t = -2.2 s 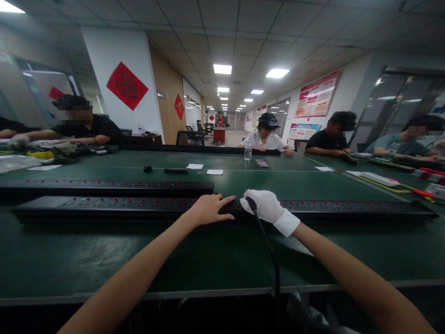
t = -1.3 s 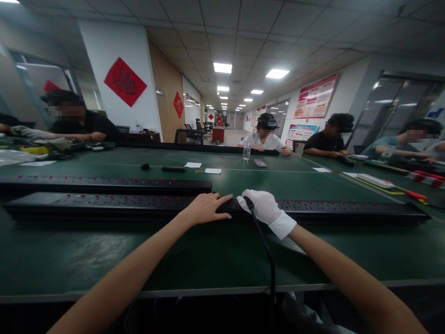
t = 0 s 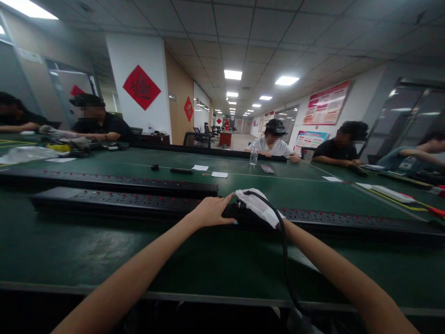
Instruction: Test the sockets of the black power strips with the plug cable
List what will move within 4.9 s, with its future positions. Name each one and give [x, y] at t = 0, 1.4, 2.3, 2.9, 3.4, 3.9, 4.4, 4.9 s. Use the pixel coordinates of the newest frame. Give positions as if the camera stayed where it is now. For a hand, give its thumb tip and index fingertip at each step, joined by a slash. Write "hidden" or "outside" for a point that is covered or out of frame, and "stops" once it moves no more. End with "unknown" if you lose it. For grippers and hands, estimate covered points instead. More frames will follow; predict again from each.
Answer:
black cable with plug: [266, 202] [247, 228] [249, 229] [248, 229] [249, 227] [262, 201] [238, 222] [236, 227]
left hand: [237, 221]/[235, 192] [236, 221]/[235, 192] [236, 222]/[236, 194] [236, 222]/[236, 197] [237, 221]/[236, 198] [227, 220]/[225, 199] [227, 218]/[219, 208] [227, 220]/[220, 209]
right hand: [245, 195]/[239, 194] [233, 207]/[241, 203] [234, 206]/[241, 201] [234, 206]/[241, 201] [234, 206]/[239, 204] [234, 189]/[233, 191] [220, 199]/[225, 195] [220, 201]/[222, 195]

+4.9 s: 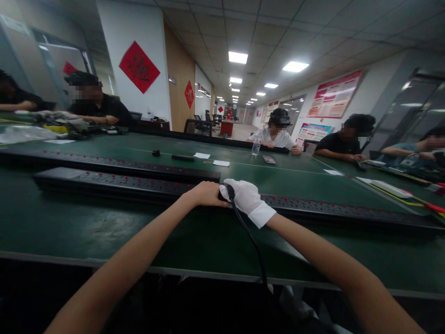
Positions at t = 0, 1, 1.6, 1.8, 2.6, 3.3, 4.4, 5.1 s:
black cable with plug: [238, 213] [253, 199] [236, 214] [235, 215] [248, 215] stops
long black power strip: [233, 199] [231, 198] [231, 198] [236, 198] [246, 201] stops
left hand: [229, 206]/[222, 196] [231, 206]/[225, 191] [228, 206]/[229, 187] [229, 206]/[231, 184] [241, 207]/[239, 180] [240, 206]/[235, 188] stops
right hand: [224, 188]/[225, 182] [229, 184]/[230, 186] [226, 197]/[233, 191] [226, 197]/[238, 195] [239, 199]/[253, 196] [236, 192]/[237, 189] stops

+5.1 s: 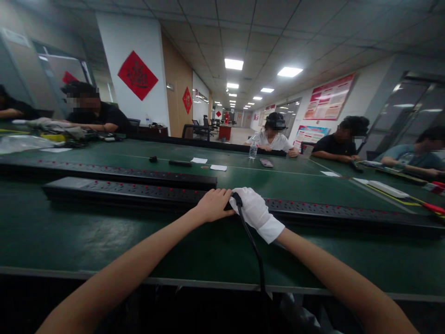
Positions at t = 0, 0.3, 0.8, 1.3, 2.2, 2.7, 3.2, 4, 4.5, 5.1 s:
black cable with plug: [243, 221] [244, 221] [244, 221] [244, 220] [243, 219] [259, 194] [223, 218] [230, 219] [232, 220] [242, 219]
long black power strip: [242, 204] [242, 204] [242, 204] [242, 203] [242, 203] [241, 203] [241, 204] [245, 202] [250, 205] [258, 205]
left hand: [235, 210]/[231, 196] [235, 210]/[231, 195] [235, 210]/[231, 195] [235, 210]/[231, 195] [228, 209]/[220, 195] [229, 208]/[219, 196] [223, 209]/[218, 198] [216, 214]/[223, 189] [220, 215]/[221, 193] [230, 216]/[230, 192]
right hand: [233, 196]/[234, 195] [233, 197]/[234, 194] [234, 198]/[235, 194] [234, 198]/[234, 194] [230, 194]/[234, 193] [233, 181]/[230, 186] [218, 186]/[223, 187] [222, 210]/[233, 198] [229, 207]/[245, 200] [243, 206]/[254, 200]

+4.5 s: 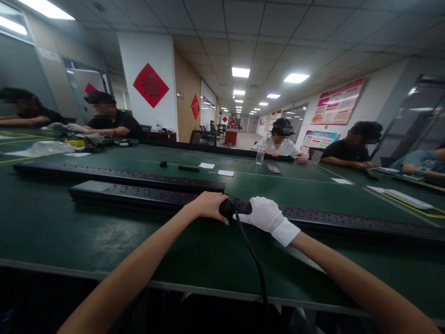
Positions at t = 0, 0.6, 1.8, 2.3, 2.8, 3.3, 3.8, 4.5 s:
black cable with plug: [241, 227] [251, 227] stops
long black power strip: [259, 212] [267, 213] stops
left hand: [229, 222]/[230, 200] [238, 224]/[239, 198] stops
right hand: [238, 214]/[254, 208] [252, 213]/[262, 207] [239, 205]/[237, 197] [239, 205]/[237, 199] stops

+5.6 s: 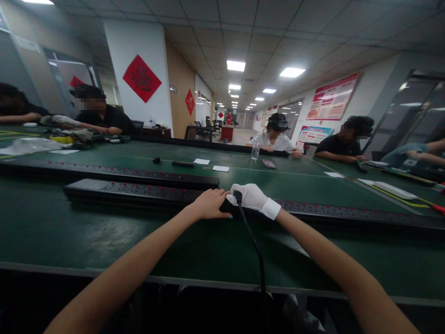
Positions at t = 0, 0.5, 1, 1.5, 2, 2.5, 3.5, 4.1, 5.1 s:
black cable with plug: [244, 219] [246, 217] [251, 194] [231, 211] [229, 219] [229, 219] [242, 223] [240, 222] [240, 219]
long black power strip: [261, 208] [259, 207] [260, 207] [259, 206] [261, 208] [262, 208] [274, 209] stops
left hand: [232, 215]/[231, 193] [231, 216]/[231, 193] [223, 214]/[221, 194] [223, 213]/[217, 198] [223, 213]/[222, 195] [224, 212]/[223, 193] [236, 214]/[229, 197] [219, 206]/[217, 194] [220, 210]/[213, 196]
right hand: [229, 196]/[234, 193] [230, 195]/[234, 193] [229, 188]/[226, 187] [217, 191]/[217, 189] [217, 194]/[217, 187] [219, 199]/[229, 196] [240, 208]/[255, 201] [243, 209]/[250, 195] [226, 199]/[231, 194]

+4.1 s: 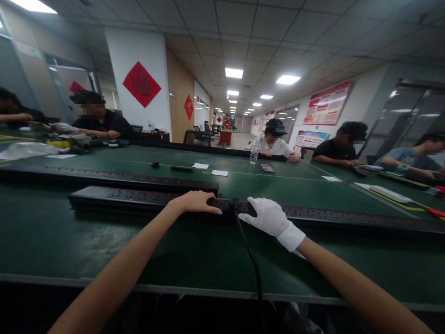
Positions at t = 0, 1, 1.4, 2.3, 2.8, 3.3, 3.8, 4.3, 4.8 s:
right hand: [244, 214]/[250, 199] [226, 203]/[231, 199] stops

